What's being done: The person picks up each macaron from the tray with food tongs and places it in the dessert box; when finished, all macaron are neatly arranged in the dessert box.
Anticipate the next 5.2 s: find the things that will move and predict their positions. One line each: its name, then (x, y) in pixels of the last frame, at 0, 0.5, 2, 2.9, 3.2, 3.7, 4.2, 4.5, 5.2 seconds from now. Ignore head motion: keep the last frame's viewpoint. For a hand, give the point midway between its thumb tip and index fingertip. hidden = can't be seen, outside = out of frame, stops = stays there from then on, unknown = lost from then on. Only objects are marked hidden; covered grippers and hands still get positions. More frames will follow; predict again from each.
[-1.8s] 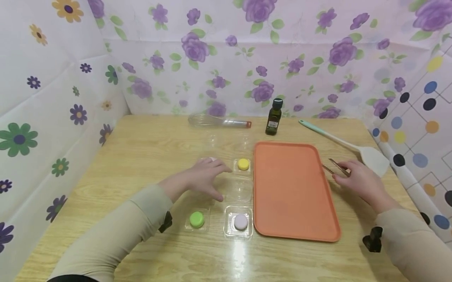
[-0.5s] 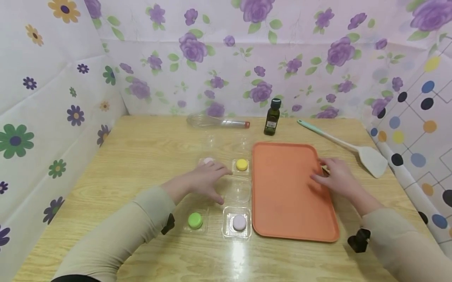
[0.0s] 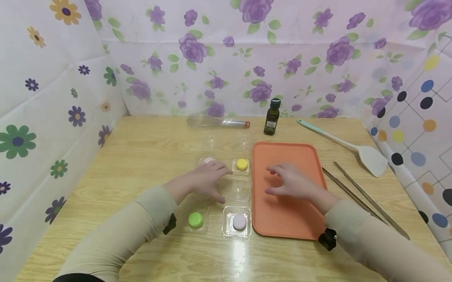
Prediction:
clear plastic dessert box lid: (239, 190) (239, 190) (240, 185) (238, 179) (238, 179) (238, 182) (237, 185) (238, 189) (238, 204)
left hand: (227, 185) (228, 186) (233, 183) (231, 176) (231, 174) (232, 180) (231, 182) (231, 188) (230, 202)
right hand: (263, 179) (245, 186) (244, 183) (242, 170) (242, 166) (241, 169) (240, 183) (241, 187) (242, 202)

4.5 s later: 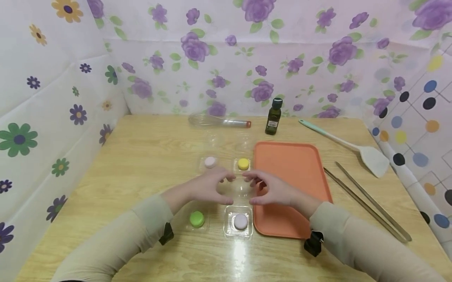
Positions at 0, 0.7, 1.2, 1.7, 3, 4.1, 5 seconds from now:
clear plastic dessert box lid: (239, 189) (239, 204) (240, 217) stops
left hand: (233, 188) (231, 202) (230, 215) (228, 220) (229, 218) (197, 184) (197, 183)
right hand: (243, 186) (244, 202) (244, 216) (242, 220) (242, 217) (214, 188) (210, 185)

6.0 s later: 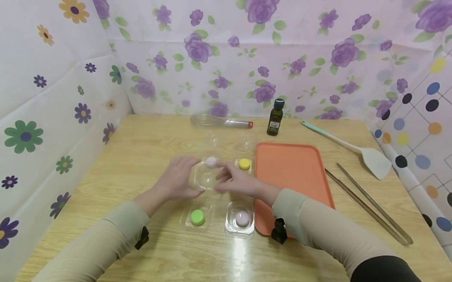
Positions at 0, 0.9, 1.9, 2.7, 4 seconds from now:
clear plastic dessert box lid: (207, 177) (207, 183) (203, 190) (197, 213) (196, 213)
left hand: (200, 175) (200, 181) (200, 187) (192, 210) (191, 211)
right hand: (213, 175) (212, 173) (208, 186) (202, 211) (200, 213)

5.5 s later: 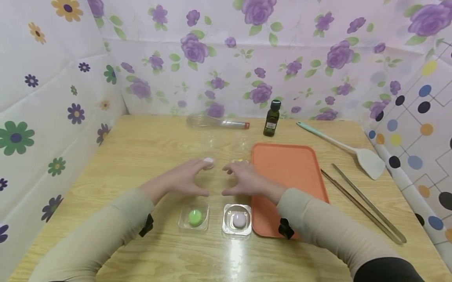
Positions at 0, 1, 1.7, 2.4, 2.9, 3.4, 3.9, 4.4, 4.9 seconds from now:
left hand: (210, 177) (230, 149) (235, 145) (234, 142) (232, 149) (234, 148) (232, 146) (230, 146) (232, 153)
right hand: (220, 180) (243, 143) (248, 143) (247, 140) (246, 140) (244, 147) (242, 141) (242, 138) (241, 143)

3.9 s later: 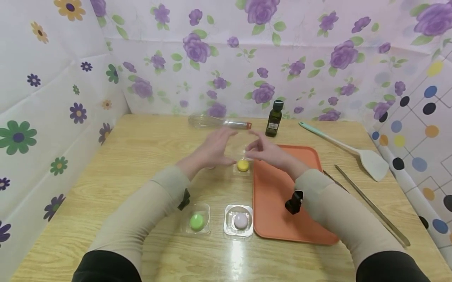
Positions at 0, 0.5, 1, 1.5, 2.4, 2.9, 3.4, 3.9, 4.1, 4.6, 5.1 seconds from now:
clear plastic dessert box lid: (240, 148) (239, 149) (240, 153) (241, 154) (243, 161) (243, 162) stops
left hand: (234, 147) (232, 147) (234, 154) (234, 151) (235, 159) (235, 161) (235, 163) (236, 163) (237, 161) (237, 161) (231, 154)
right hand: (244, 142) (244, 138) (243, 143) (242, 150) (245, 158) (245, 162) (244, 163) (244, 164) (245, 163) (244, 163) (242, 156)

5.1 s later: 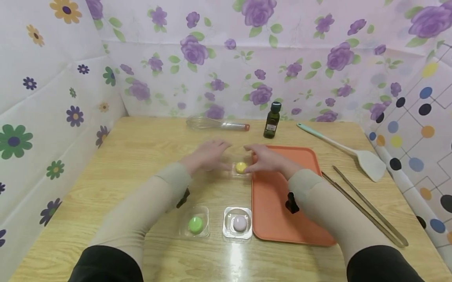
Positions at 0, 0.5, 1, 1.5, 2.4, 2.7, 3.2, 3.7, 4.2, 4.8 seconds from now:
left hand: (229, 155) (208, 145) (206, 149) (207, 149) (206, 143) (208, 144) (210, 146) (211, 143) (209, 144) (207, 141)
right hand: (241, 158) (228, 148) (221, 149) (217, 149) (219, 138) (220, 138) (223, 142) (221, 144) (219, 143) (219, 135)

